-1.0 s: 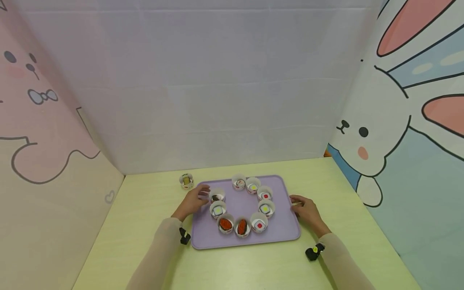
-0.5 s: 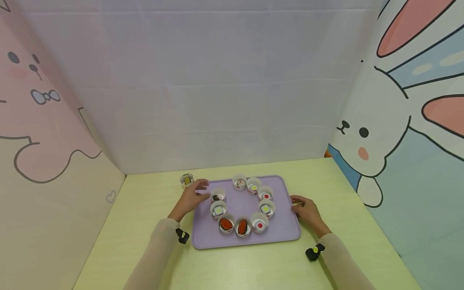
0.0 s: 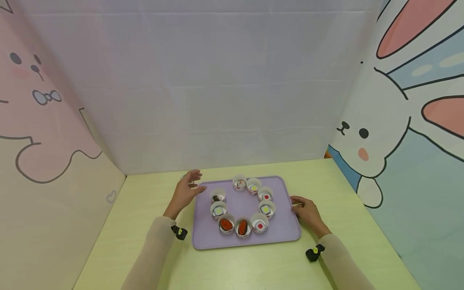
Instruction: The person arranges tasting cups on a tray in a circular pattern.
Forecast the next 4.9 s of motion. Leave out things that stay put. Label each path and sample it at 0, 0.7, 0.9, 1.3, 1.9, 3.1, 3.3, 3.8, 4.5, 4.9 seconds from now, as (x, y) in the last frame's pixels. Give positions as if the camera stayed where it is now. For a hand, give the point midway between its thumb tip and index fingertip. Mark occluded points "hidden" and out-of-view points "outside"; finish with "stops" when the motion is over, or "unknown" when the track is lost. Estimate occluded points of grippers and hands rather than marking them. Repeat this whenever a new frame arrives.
small tasting cup with yellow food: (187, 181) (187, 181) (187, 181) (187, 181) (187, 181) (185, 181) (184, 181) (184, 178) (194, 172) (199, 173)
left hand: (202, 179) (185, 174) (183, 175) (183, 177) (185, 179) (184, 181) (183, 181) (184, 178) (195, 172) (200, 171)

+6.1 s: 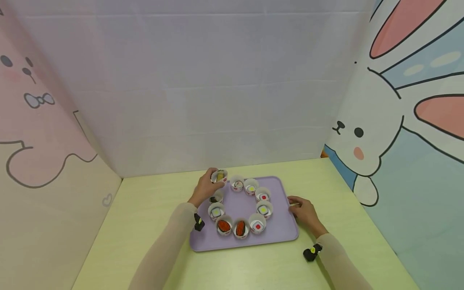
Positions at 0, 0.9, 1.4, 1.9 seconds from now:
small tasting cup with yellow food: (219, 177) (223, 181) (224, 184) (225, 187)
left hand: (220, 177) (223, 181) (225, 183) (225, 184)

